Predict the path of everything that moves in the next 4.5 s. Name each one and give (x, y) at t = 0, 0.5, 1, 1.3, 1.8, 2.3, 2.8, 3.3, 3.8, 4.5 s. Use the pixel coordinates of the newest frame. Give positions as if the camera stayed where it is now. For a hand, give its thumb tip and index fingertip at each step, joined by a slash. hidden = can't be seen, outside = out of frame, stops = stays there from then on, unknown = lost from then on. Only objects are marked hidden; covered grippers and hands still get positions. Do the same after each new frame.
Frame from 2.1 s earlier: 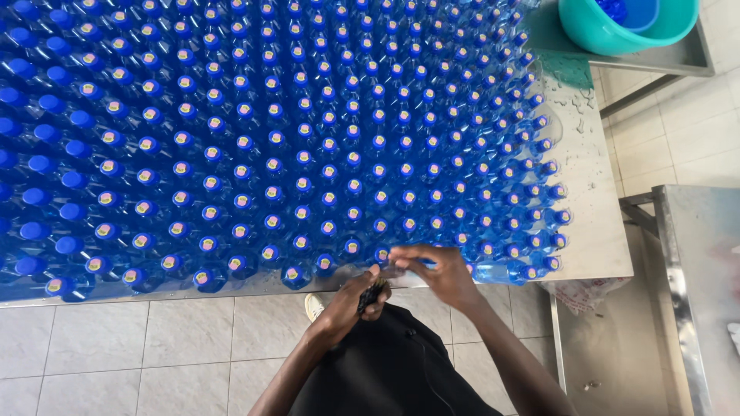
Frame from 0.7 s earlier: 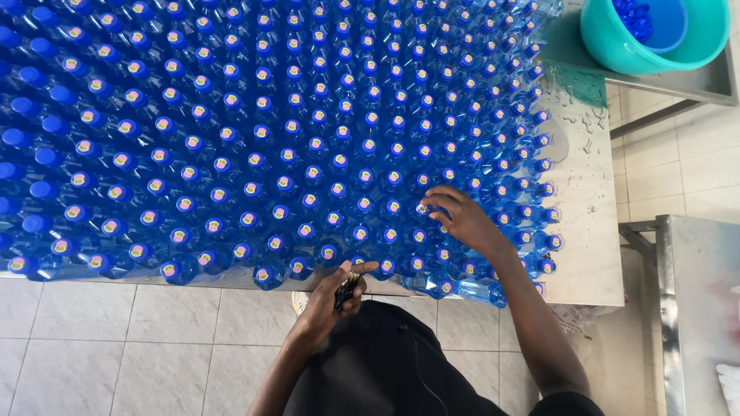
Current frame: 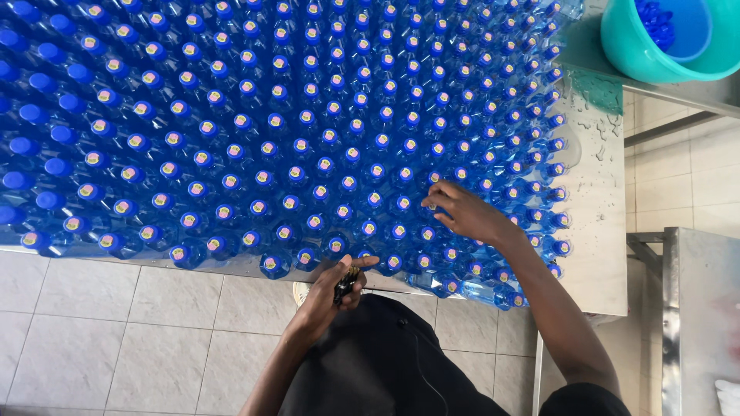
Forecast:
black sticker roll: (346, 283) (342, 287) (338, 290) (342, 289) (350, 284) (371, 291) (372, 291) (363, 284) (369, 280) (369, 284)
small pink and yellow sticker: hidden hidden hidden hidden hidden hidden hidden (427, 164) (439, 180) (434, 177)
left hand: (344, 257)/(373, 258) (342, 259)/(369, 258) (334, 263)/(362, 259) (341, 261)/(368, 260) (349, 256)/(380, 254) (379, 253)/(404, 265) (377, 263)/(396, 281) (360, 259)/(385, 253) (365, 255)/(390, 249) (370, 255)/(393, 253)
right hand: (434, 217)/(428, 209) (435, 217)/(428, 210) (432, 218)/(427, 203) (431, 221)/(423, 204) (422, 226)/(418, 203) (383, 276)/(377, 242) (393, 268)/(389, 240) (436, 171)/(424, 158) (439, 180)/(434, 177) (438, 189)/(426, 162)

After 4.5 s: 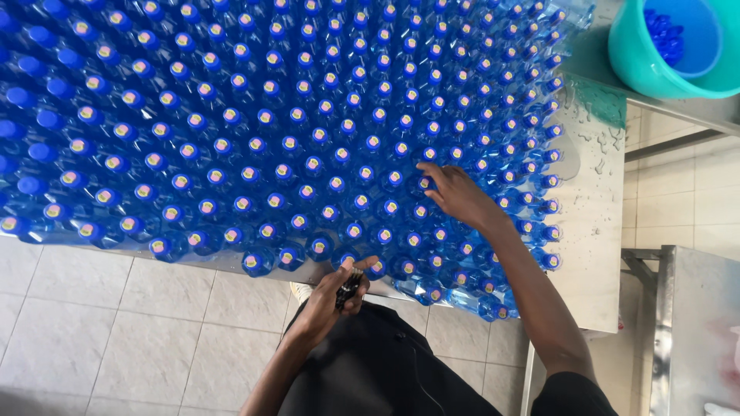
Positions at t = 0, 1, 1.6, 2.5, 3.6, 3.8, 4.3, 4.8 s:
black sticker roll: (348, 289) (309, 311) (343, 271) (338, 260) (346, 268) stops
left hand: (349, 259)/(376, 257) (327, 280)/(324, 305) (349, 243)/(375, 256) (337, 232)/(366, 229) (348, 233)/(381, 223) (348, 234)/(378, 240) (352, 235)/(369, 251) (351, 236)/(379, 247)
right hand: (427, 195)/(417, 167) (328, 297)/(322, 267) (376, 242)/(362, 222) (434, 160)/(427, 147) (359, 242)/(349, 221) (362, 242)/(350, 223) (355, 256)/(346, 225) (371, 243)/(357, 221)

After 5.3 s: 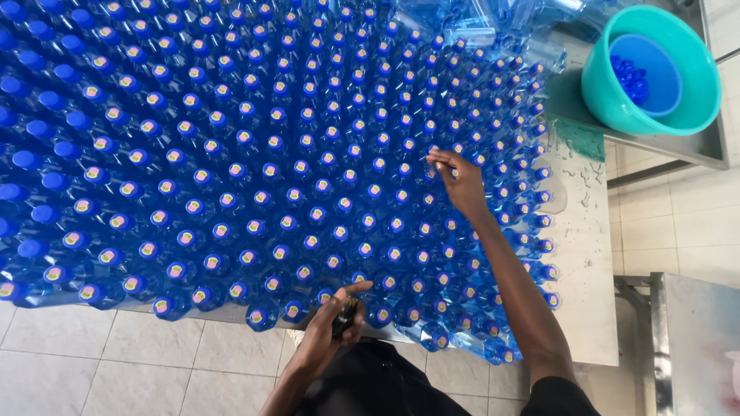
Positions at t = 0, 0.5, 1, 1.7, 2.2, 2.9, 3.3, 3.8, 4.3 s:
black sticker roll: (345, 317) (340, 313) (336, 312) (349, 309) (362, 317) (352, 313) (348, 308) (348, 308) (359, 316)
left hand: (341, 292)/(371, 283) (337, 286)/(367, 283) (333, 286)/(363, 282) (348, 278)/(365, 260) (365, 291)/(393, 276) (351, 285)/(371, 273) (348, 281)/(367, 270) (347, 280)/(367, 268) (363, 284)/(385, 282)
right hand: (436, 162)/(430, 152) (434, 176)/(431, 172) (436, 180)/(422, 159) (382, 272)/(374, 248) (373, 293)/(363, 273) (440, 133)/(432, 122) (438, 146)/(432, 127) (438, 162)/(431, 133) (361, 297)/(348, 270)

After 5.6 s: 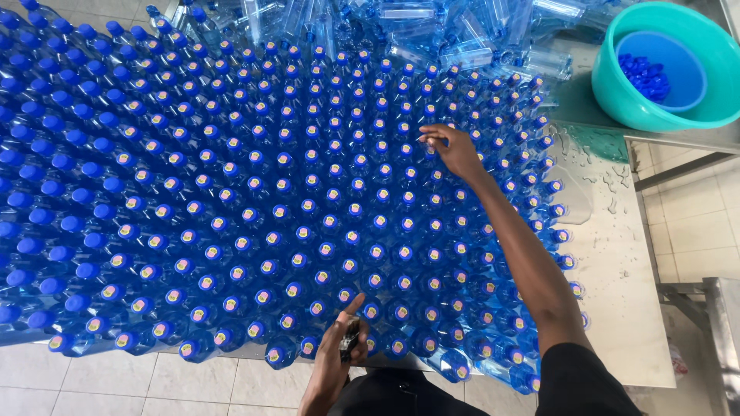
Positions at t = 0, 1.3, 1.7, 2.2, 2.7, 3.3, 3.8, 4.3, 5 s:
black sticker roll: (349, 337) (346, 333) (341, 339) (346, 338) (357, 354) (366, 325) (354, 330) (341, 330) (341, 326)
left hand: (341, 313)/(361, 293) (340, 309)/(359, 291) (336, 316)/(353, 297) (338, 313)/(360, 286) (358, 322)/(387, 305) (360, 300)/(387, 288) (346, 306)/(364, 287) (330, 303)/(348, 287) (331, 303)/(350, 283)
right hand: (427, 137)/(421, 127) (448, 157)/(430, 151) (444, 157)/(431, 152) (360, 318)/(343, 288) (364, 329)/(354, 305) (382, 296)/(367, 284) (438, 116)/(429, 113) (431, 128)/(424, 127) (417, 148)/(412, 133)

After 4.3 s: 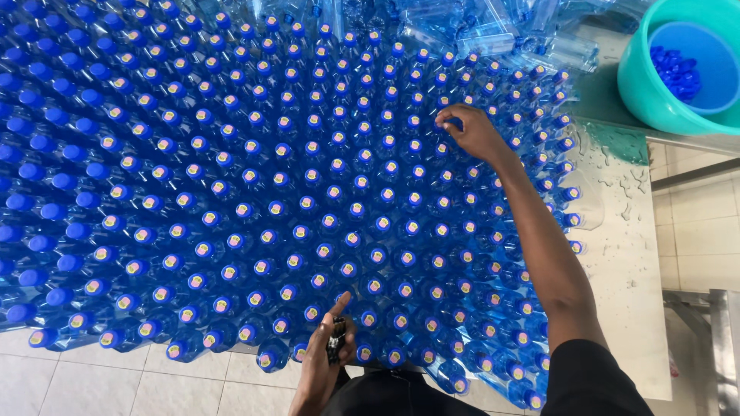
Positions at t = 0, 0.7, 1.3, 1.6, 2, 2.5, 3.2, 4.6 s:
black sticker roll: (336, 341) (337, 339) (345, 370) (342, 379) (348, 374) (349, 345) (341, 335) (339, 340)
small pink and yellow sticker: hidden hidden hidden hidden hidden (440, 152) (446, 95) (445, 98)
left hand: (326, 313)/(346, 293) (327, 316)/(349, 291) (347, 335)/(370, 356) (343, 347)/(371, 362) (350, 345)/(378, 347) (343, 321)/(366, 300) (333, 310)/(353, 293) (331, 313)/(351, 298)
right hand: (443, 124)/(436, 122) (428, 147)/(424, 130) (348, 349)/(336, 322) (356, 343)/(345, 320) (375, 336)/(352, 318) (440, 155)/(438, 147) (450, 89)/(443, 74) (446, 116)/(431, 86)

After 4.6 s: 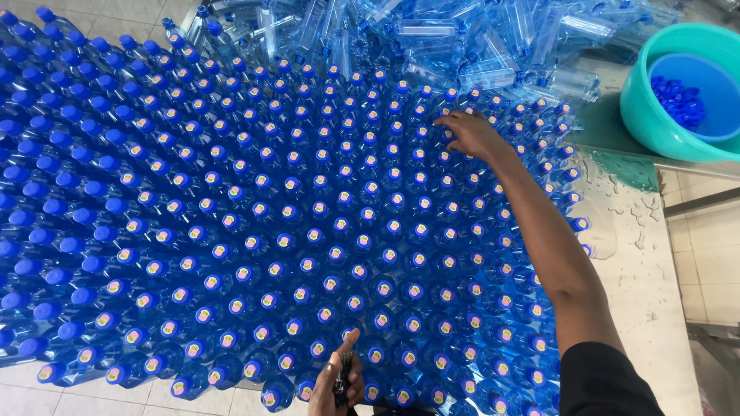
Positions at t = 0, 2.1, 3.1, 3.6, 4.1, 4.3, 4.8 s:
black sticker roll: (342, 379) (334, 403) hidden hidden (339, 356) (352, 370) (352, 409)
left hand: (335, 350)/(355, 333) (340, 380)/(369, 353) unknown
right hand: (449, 150)/(433, 122) (377, 394)/(365, 374) (451, 100)/(439, 93) (445, 119)/(448, 105) (383, 246)/(377, 232) (355, 371)/(335, 344) (351, 402)/(344, 383)

